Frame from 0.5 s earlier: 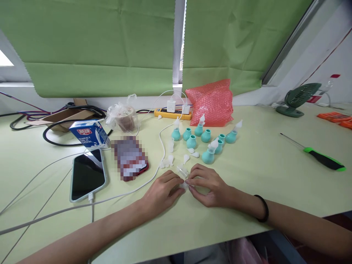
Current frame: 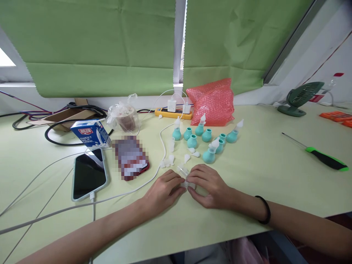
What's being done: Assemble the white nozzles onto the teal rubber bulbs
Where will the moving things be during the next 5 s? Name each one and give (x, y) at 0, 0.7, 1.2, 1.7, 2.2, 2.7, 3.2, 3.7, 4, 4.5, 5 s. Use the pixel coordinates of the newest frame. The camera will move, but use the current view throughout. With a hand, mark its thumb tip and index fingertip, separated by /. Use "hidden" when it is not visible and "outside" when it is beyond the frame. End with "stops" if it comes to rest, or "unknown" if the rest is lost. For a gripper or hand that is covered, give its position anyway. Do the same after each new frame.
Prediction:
teal rubber bulb: (193, 142) (193, 142) (193, 142) (193, 142) (192, 142) (187, 141) (180, 187) (177, 188) (178, 188) (175, 187) (167, 178)
clear plastic nozzle barrel: (191, 186) (190, 182) (186, 186) (188, 188) (198, 170) (199, 167) (199, 174) (194, 184) (192, 185) (188, 179) (180, 171)
left hand: (184, 187)/(188, 186) (183, 186)/(185, 181) (189, 192)/(190, 185) (189, 194)/(188, 188) (194, 145)/(193, 138) (191, 146)/(190, 139) (190, 189)/(190, 181) (189, 193)/(188, 185) (189, 191)/(186, 184) (185, 187)/(185, 175) (180, 178)/(179, 174)
right hand: (191, 188)/(186, 186) (188, 187)/(187, 181) (190, 190)/(189, 189) (190, 194)/(188, 188) (199, 175)/(199, 170) (201, 171)/(200, 165) (196, 181)/(196, 174) (196, 191)/(189, 182) (191, 189)/(188, 189) (192, 174)/(188, 177) (200, 170)/(182, 162)

